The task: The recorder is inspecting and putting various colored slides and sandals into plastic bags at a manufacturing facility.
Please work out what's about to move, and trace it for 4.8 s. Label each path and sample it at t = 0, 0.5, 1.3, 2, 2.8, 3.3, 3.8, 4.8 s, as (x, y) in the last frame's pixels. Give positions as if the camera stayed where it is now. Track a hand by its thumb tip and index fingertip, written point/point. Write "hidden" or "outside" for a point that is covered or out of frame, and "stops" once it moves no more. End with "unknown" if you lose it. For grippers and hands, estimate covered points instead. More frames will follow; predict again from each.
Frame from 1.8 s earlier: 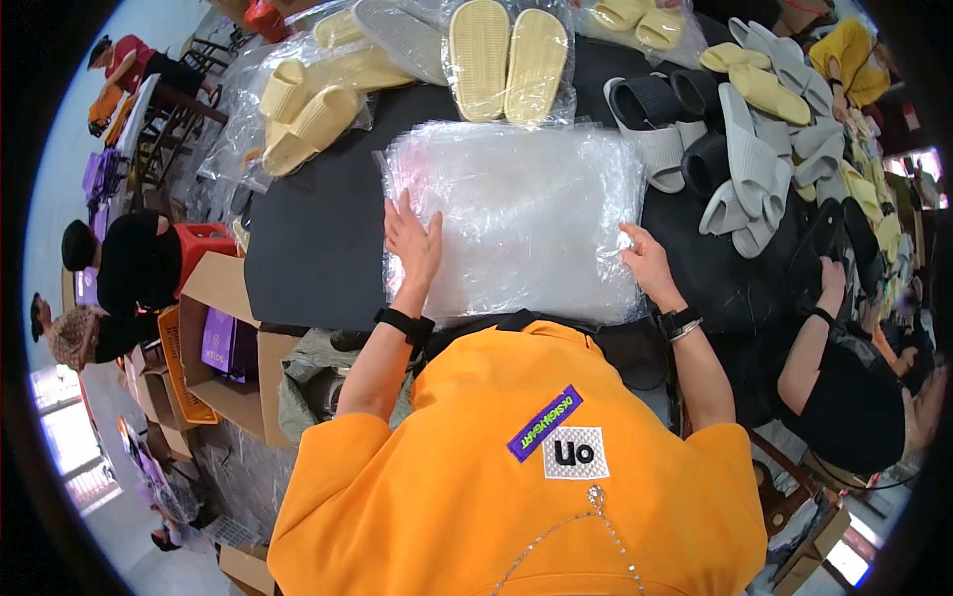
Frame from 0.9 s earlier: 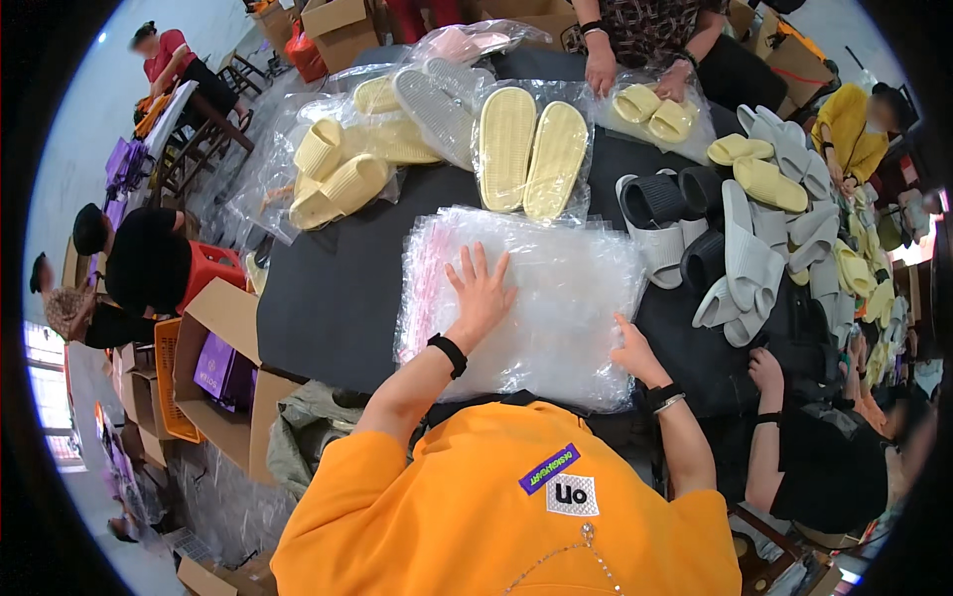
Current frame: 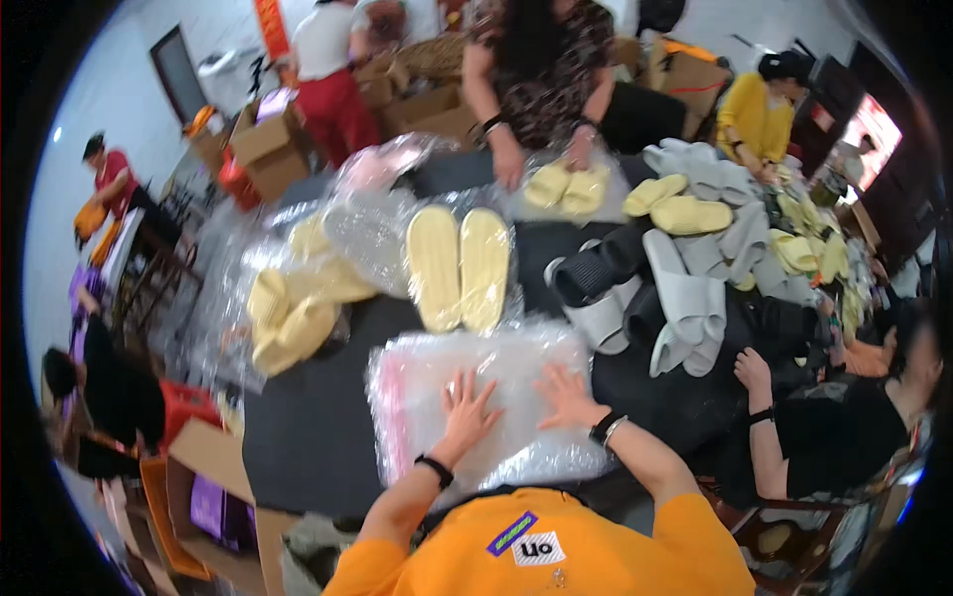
pair of yellow slides: (459, 268) (459, 268) (456, 268) (463, 266) (425, 291) (500, 408) (490, 411) (491, 410)
clear plastic bag: (462, 271) (462, 271) (459, 270) (468, 265) (429, 274) (495, 413) stops
left hand: (503, 416)/(495, 384) (496, 479)/(499, 447) (434, 318)/(414, 306) (430, 297)/(440, 291) (386, 396)/(388, 366) (464, 471)/(468, 452) (430, 443)/(423, 428) (425, 447)/(426, 432)
right hand: (542, 427)/(538, 382) (539, 428)/(532, 386) (532, 482)/(515, 438) unknown

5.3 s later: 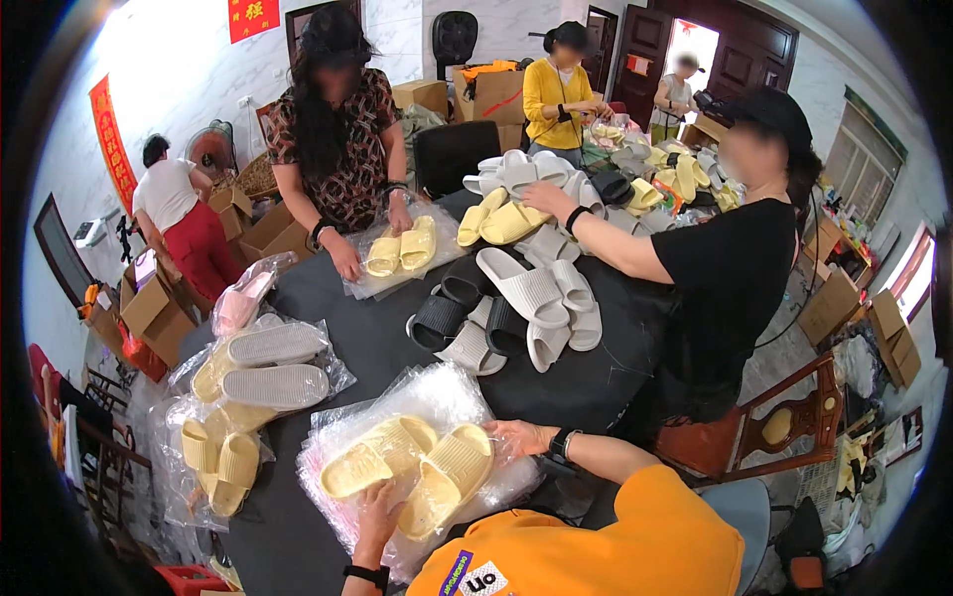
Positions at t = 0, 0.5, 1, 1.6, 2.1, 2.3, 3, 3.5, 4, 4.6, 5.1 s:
left hand: (405, 505)/(395, 486) (419, 494)/(411, 471) (410, 486)/(397, 460) (418, 489)/(414, 475) (405, 480)/(385, 458) (406, 475)/(381, 456) (412, 477)/(402, 466) (412, 478)/(402, 472) stops
right hand: (493, 429)/(479, 429) (499, 444)/(480, 432) (502, 449)/(482, 435) (499, 453)/(479, 440) (492, 440)/(483, 434) (492, 441)/(484, 434) (493, 444)/(482, 437) (497, 445)/(483, 440) (494, 444)/(483, 434) (500, 453)/(482, 441) (499, 445)/(483, 440)

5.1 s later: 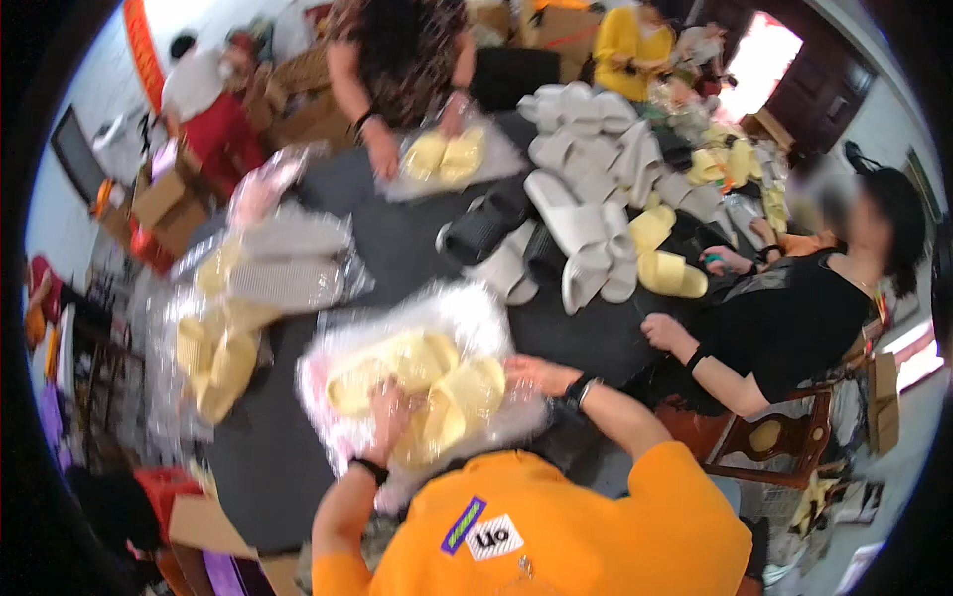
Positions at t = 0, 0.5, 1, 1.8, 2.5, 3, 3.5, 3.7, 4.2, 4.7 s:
pair of yellow slides: (424, 390) (419, 393) (429, 390) (333, 420) (319, 348) (415, 378) (365, 377) (382, 379) (404, 397) (337, 395)
left hand: (416, 399)/(403, 394) (426, 392)/(420, 375) (435, 400)/(429, 389) (340, 417)/(333, 407) (323, 361)/(310, 335) (419, 378)/(418, 371) (365, 376)/(360, 375) (386, 380)/(385, 372) (402, 402)/(401, 384) (332, 398)/(327, 384)
right hand: (510, 380)/(494, 371) (511, 366)/(502, 366) (502, 374)/(497, 371) (515, 363)/(511, 348) (500, 384)/(490, 359) (499, 387)/(488, 365) (505, 385)/(495, 355) (500, 383)/(492, 351) (507, 394)/(510, 361) (517, 402)/(509, 385)

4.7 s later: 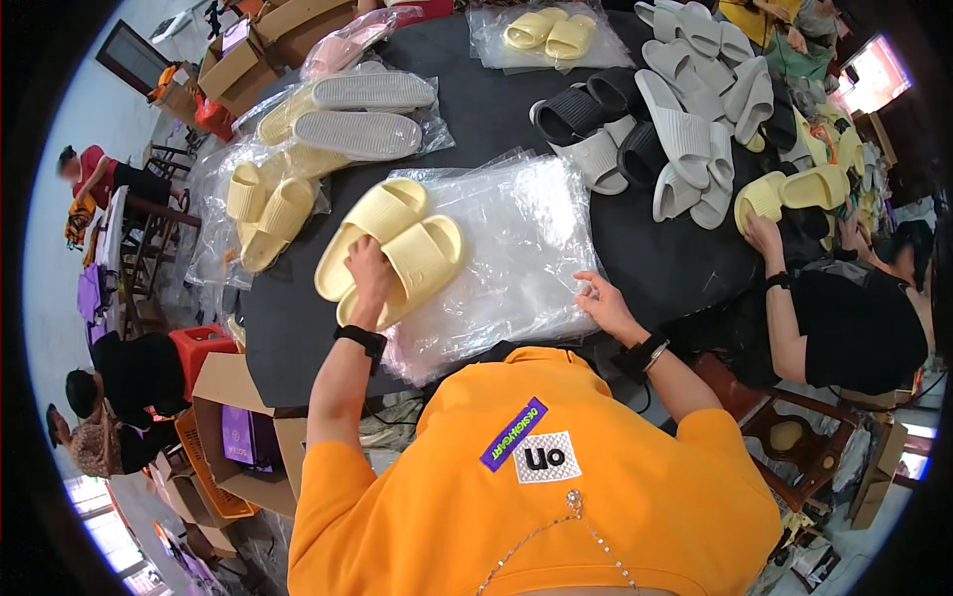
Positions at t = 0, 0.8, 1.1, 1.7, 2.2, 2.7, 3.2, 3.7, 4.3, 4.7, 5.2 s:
pair of yellow slides: (392, 252) (485, 207) (498, 214) (488, 267) (367, 274) (457, 288) (454, 287) (453, 288) (453, 289) (454, 288) (457, 268)
left hand: (386, 255)/(384, 240) (489, 212)/(490, 200) (488, 220)/(491, 207) (466, 267)/(473, 256) (356, 279)/(351, 263) (451, 295)/(454, 278) (446, 296)/(449, 280) (448, 296)/(450, 282) (450, 296)/(452, 281) (450, 297)/(452, 281) (446, 279)/(450, 262)
right hand: (579, 300)/(576, 280) (568, 306)/(566, 303) (563, 307)/(558, 301) (569, 297)/(561, 286) (588, 292)/(582, 281) (586, 276)/(580, 268) (579, 292)/(571, 278) (585, 292)/(576, 279) stops

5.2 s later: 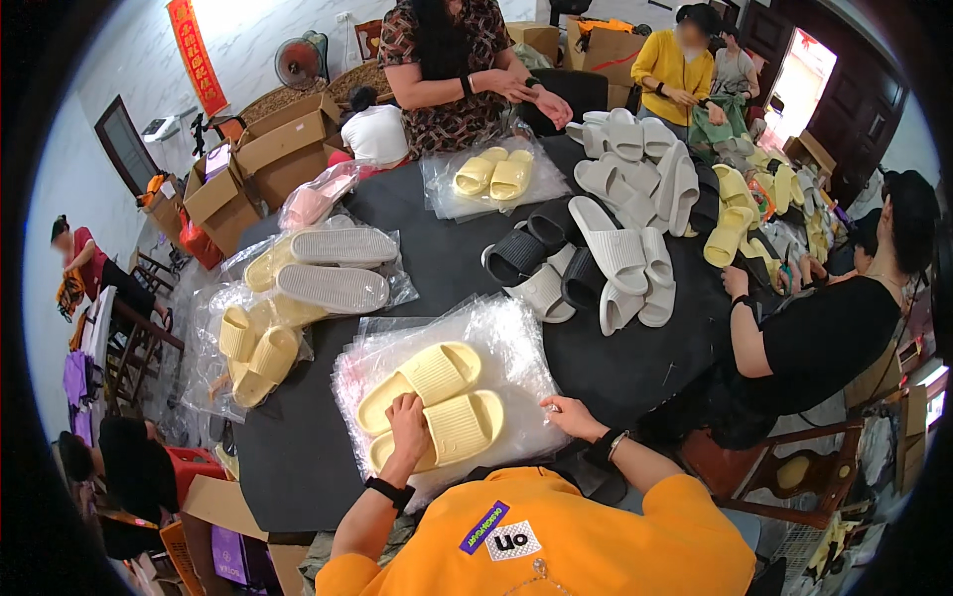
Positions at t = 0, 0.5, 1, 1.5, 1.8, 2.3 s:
pair of yellow slides: (432, 407) (401, 412) (393, 408) (483, 369) (429, 355) (431, 422)
left hand: (423, 418)/(425, 402) (396, 421)/(394, 405) (381, 414)/(381, 397) (477, 372)/(478, 359) (419, 361)/(416, 348) (423, 427)/(425, 414)
right hand: (550, 414)/(544, 404) (552, 419)/(546, 410) (524, 430)/(516, 400) stops

